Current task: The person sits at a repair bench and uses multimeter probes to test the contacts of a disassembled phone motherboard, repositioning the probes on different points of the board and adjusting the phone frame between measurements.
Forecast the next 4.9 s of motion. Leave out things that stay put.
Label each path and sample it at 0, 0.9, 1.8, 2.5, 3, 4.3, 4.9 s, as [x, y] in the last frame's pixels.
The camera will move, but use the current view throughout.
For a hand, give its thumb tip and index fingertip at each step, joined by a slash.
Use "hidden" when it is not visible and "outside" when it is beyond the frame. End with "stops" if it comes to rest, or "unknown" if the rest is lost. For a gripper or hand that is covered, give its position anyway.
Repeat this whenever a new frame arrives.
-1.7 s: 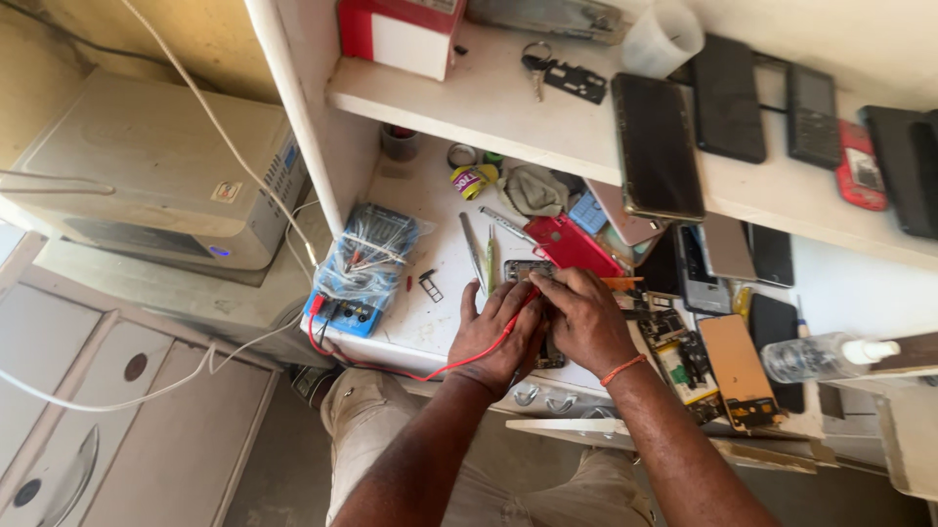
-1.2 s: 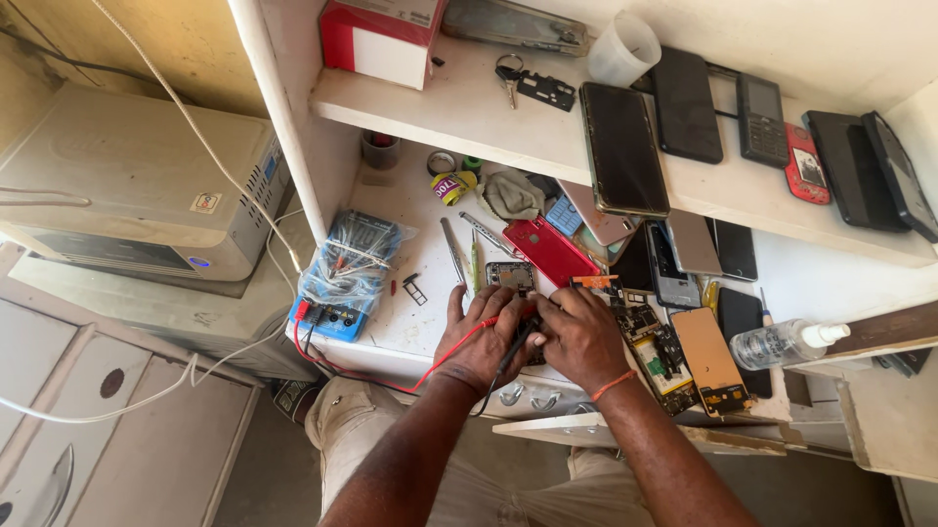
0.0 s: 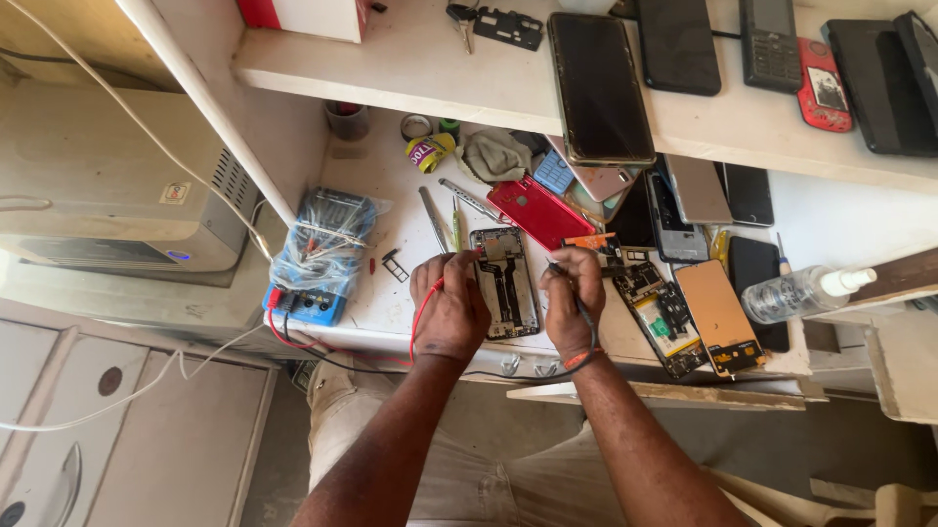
red multimeter probe: [446, 278] [480, 263] [469, 268] [453, 281] [459, 275] stops
black multimeter probe: [567, 285] [553, 283] [540, 292] [541, 296] [540, 296] [539, 296] [524, 291]
left hand: [468, 284]/[471, 254] [488, 270]/[467, 259] [476, 276]/[471, 263] [470, 279]/[467, 265] [468, 278]/[466, 266] [464, 279]/[456, 265] [465, 279]/[458, 264]
right hand: [559, 277]/[553, 260] [535, 272]/[541, 264] [529, 285]/[532, 275] [530, 292]/[533, 282] [527, 290]/[531, 282] [527, 291]/[531, 281] [506, 287]/[511, 267]

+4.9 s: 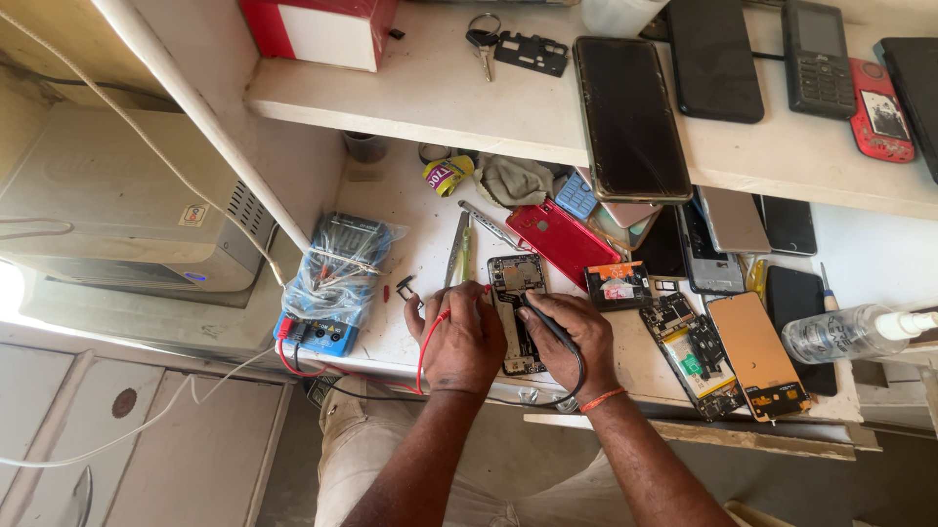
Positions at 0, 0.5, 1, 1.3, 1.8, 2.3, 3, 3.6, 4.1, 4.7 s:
black multimeter probe: [544, 318] [546, 317] [551, 316] [550, 314] [551, 314] [549, 313] [549, 313] [564, 301] [563, 302] [558, 314]
right hand: [525, 313]/[531, 293] [529, 311]/[532, 292] [532, 309]/[537, 291] [533, 308]/[537, 291] [534, 308]/[538, 291] [534, 308]/[538, 292] [533, 308]/[537, 291] [546, 297]/[554, 279] [543, 299]/[551, 282] [538, 306]/[543, 290]

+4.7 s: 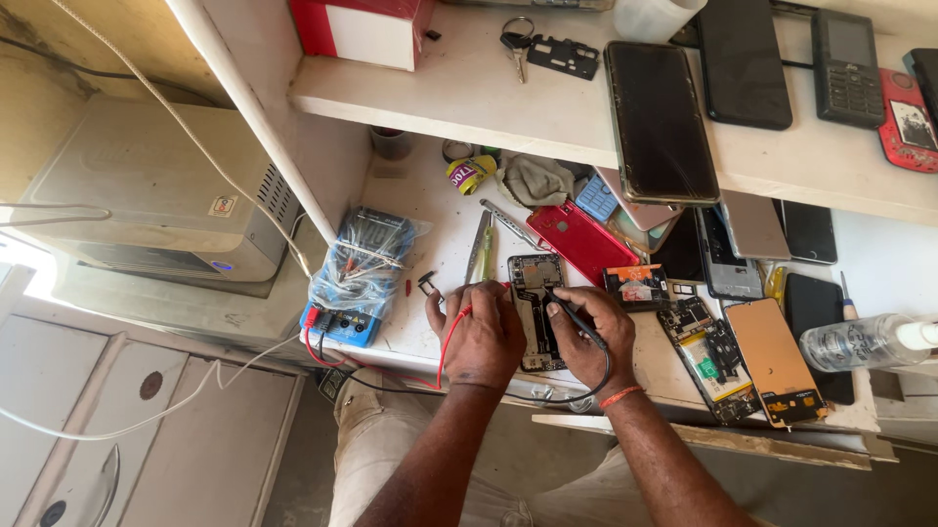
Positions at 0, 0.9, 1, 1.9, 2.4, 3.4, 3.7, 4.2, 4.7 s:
left hand: [504, 299]/[499, 291] [503, 300]/[498, 292] [503, 300]/[498, 292] [507, 299]/[503, 291] [508, 300]/[503, 291] [508, 304]/[506, 285] [512, 306]/[510, 283] [515, 309]/[511, 285] [519, 310]/[515, 287]

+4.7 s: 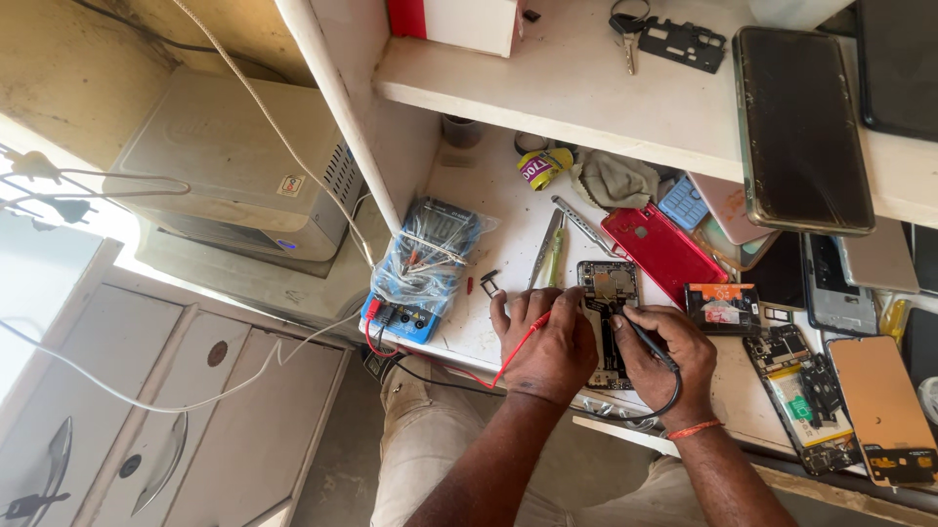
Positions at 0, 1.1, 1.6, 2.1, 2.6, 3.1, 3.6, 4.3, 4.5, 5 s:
right hand: [619, 321]/[630, 310] [619, 320]/[628, 311] [619, 320]/[629, 310] [617, 318]/[626, 308] [615, 317]/[624, 307] [610, 316]/[621, 308] [611, 316]/[621, 307] [640, 331]/[640, 327] stops

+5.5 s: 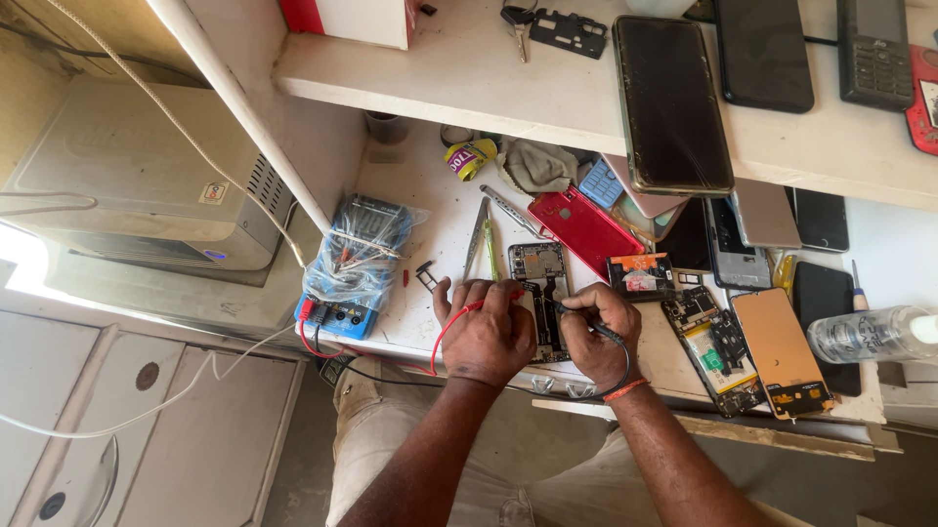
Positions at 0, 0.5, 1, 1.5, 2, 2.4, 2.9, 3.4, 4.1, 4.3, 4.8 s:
red multimeter probe: [503, 297] [504, 296] [504, 292] [503, 292] [503, 286] [498, 284] [484, 278] [478, 268] [482, 270] [484, 272] [490, 275]
black multimeter probe: [589, 321] [588, 319] [588, 319] [587, 307] [578, 303] [568, 321] [564, 324] [580, 338] stops
left hand: [516, 310]/[515, 290] [518, 310]/[517, 287] [515, 306]/[516, 280] [513, 305]/[513, 277] [513, 300]/[514, 270] [513, 295]/[512, 267] [505, 278]/[501, 258] [496, 277]/[491, 248] [494, 287]/[498, 249] [495, 290]/[503, 252] [507, 288]/[510, 265]
right hand: [574, 310]/[572, 305] [572, 310]/[570, 305] [572, 309]/[570, 304] [570, 288]/[569, 272] [562, 288]/[558, 269] [544, 321]/[557, 291] [525, 343]/[556, 295] [567, 359]/[569, 313] [580, 359]/[579, 312] stops

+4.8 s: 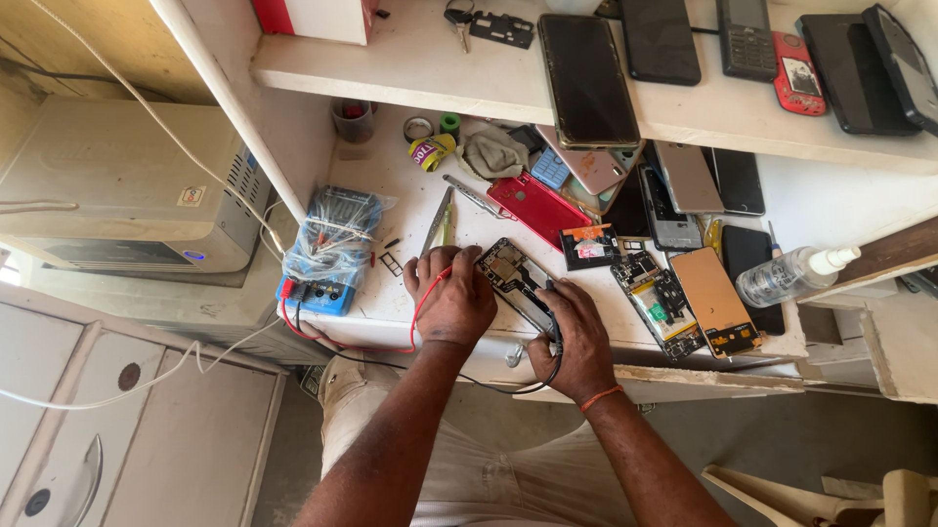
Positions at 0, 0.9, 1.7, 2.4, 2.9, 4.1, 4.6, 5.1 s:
right hand: [549, 337]/[543, 292] [538, 324]/[558, 282] [565, 331]/[565, 281] [557, 332]/[552, 288] [554, 335]/[545, 295] [555, 333]/[543, 299] stops

